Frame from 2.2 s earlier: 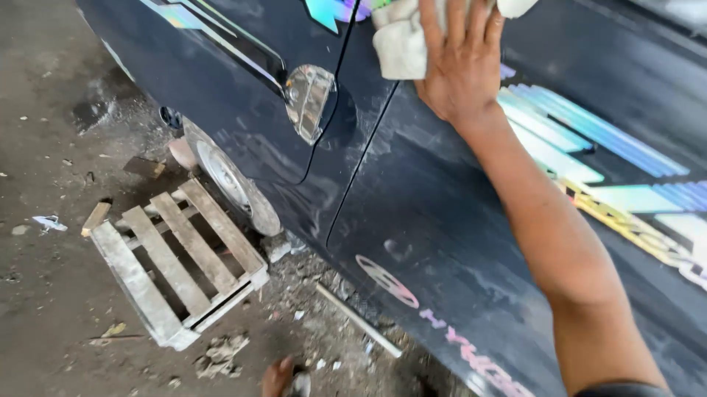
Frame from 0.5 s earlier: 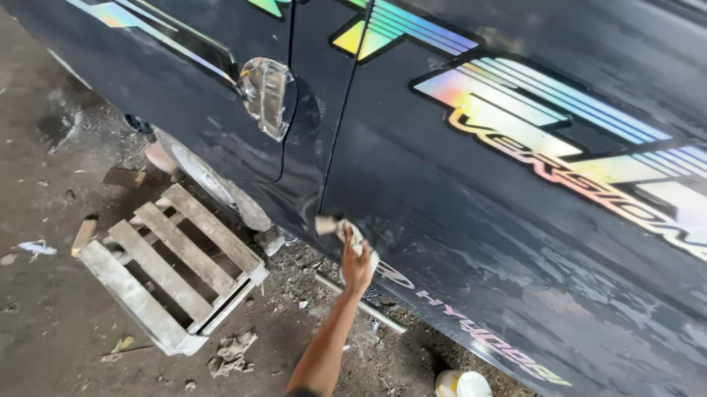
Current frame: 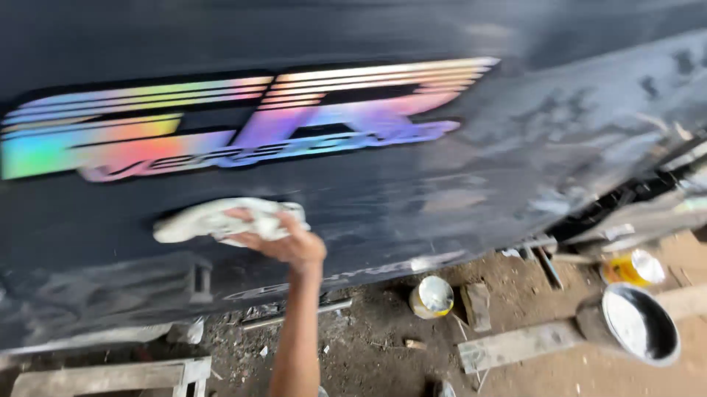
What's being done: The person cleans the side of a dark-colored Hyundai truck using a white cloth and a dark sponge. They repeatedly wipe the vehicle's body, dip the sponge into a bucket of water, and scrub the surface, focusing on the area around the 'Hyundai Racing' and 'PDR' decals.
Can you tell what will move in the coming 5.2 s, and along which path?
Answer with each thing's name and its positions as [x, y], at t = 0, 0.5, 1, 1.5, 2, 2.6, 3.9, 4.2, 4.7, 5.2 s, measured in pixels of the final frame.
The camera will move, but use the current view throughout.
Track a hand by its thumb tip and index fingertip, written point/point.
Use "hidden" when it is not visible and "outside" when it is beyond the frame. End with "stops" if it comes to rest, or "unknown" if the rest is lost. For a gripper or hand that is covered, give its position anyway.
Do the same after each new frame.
white cloth: [230, 221] [529, 139] [319, 196] [469, 72] outside outside [499, 217] [453, 135] [131, 260] [259, 279]
left hand: [281, 217]/[235, 211] [532, 167]/[537, 142] [344, 214]/[336, 196] [487, 108]/[492, 81] [611, 8]/outside [492, 12]/outside [492, 209]/[453, 198] [359, 336]/[349, 336] outside outside

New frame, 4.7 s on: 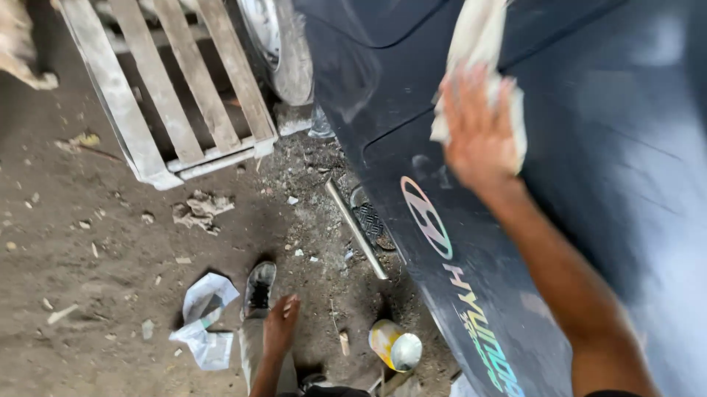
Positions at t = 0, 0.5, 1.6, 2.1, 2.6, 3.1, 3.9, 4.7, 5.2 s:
white cloth: [479, 72] [398, 185] [381, 149] [392, 146] [411, 140] [448, 128] outside [417, 50] outside
left hand: [298, 300]/[296, 294] [282, 332]/[280, 329] [290, 341]/[287, 340] [294, 362]/[289, 356] [382, 371]/[376, 344] [407, 75]/[443, 48] outside [431, 70]/[430, 26] [561, 85]/outside
right hand: [450, 130]/[451, 79] [402, 207]/[390, 188] [383, 175]/[377, 159] unknown

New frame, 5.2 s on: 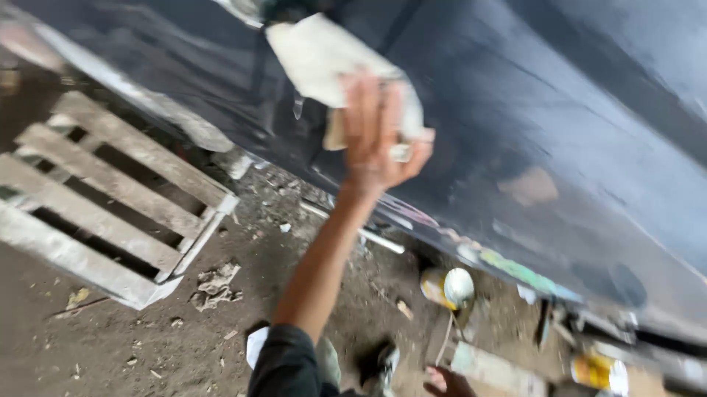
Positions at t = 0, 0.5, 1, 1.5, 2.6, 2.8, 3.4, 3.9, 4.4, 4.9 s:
white cloth: [342, 77] [388, 169] [553, 215] [665, 254] [604, 294] [546, 274] [368, 169] [501, 249] [591, 297] [427, 216]
left hand: [425, 129]/[389, 82] [352, 155]/[362, 136] [540, 195]/[546, 191] [659, 242]/[665, 247] [318, 348]/[311, 344] [283, 377]/[277, 377] unknown
right hand: [426, 376]/[429, 358] [406, 393]/[413, 377] outside/[472, 393] outside/[540, 395] [610, 315]/[620, 296] [577, 278]/[562, 262] [385, 170]/[368, 155] [541, 251]/[528, 234] [609, 298]/[597, 283] [433, 211]/[430, 207]

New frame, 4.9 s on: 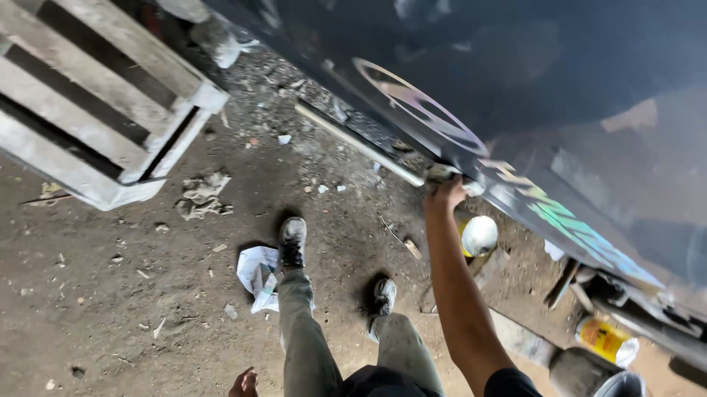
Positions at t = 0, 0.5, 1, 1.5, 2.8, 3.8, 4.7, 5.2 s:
white cloth: [453, 179] [239, 104] [348, 381] outside outside outside outside outside
left hand: [252, 362]/[252, 356] [238, 348]/[238, 342] [307, 375]/[300, 342] outside outside outside outside outside
right hand: [461, 173]/[458, 168] [256, 109]/[263, 110] outside/[365, 361] outside outside outside outside outside

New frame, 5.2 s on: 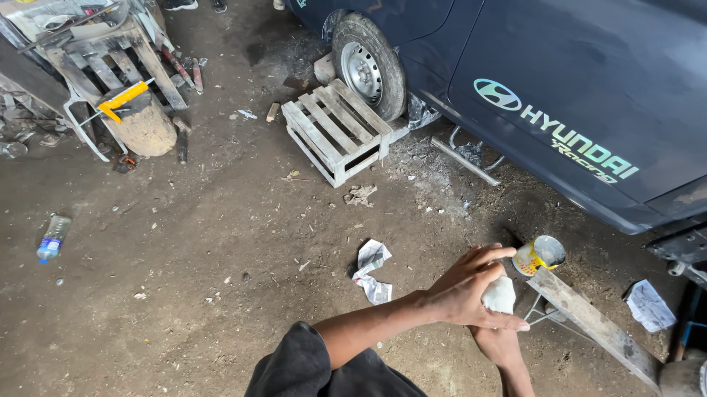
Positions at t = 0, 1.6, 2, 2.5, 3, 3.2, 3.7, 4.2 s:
white cloth: [498, 296] [512, 376] outside outside [643, 342] [661, 325] [614, 330] [653, 281]
left hand: [515, 332]/[496, 285] outside outside outside [662, 313]/[649, 322] [695, 349]/[668, 302] [631, 325]/[634, 322] [633, 275]/[634, 267]

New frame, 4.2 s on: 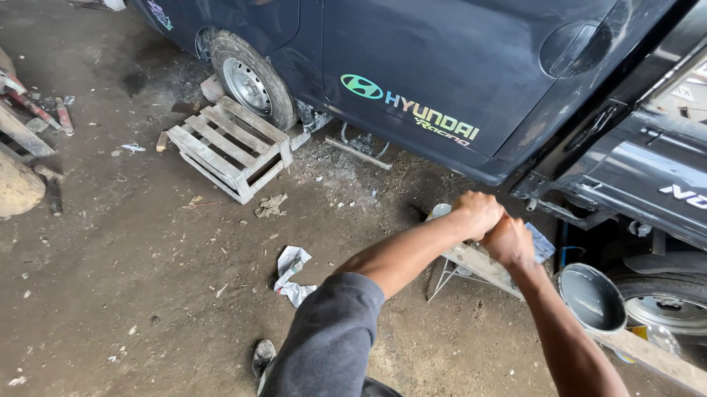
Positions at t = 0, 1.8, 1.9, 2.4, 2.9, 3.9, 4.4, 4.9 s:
white cloth: [492, 226] hidden [243, 256] [264, 177] [251, 185] [271, 174] [317, 176] [376, 177]
right hand: [485, 230]/[491, 226] [356, 267]/[363, 263] [358, 259]/[364, 255] [321, 185]/[320, 181] [264, 186]/[260, 184] unknown

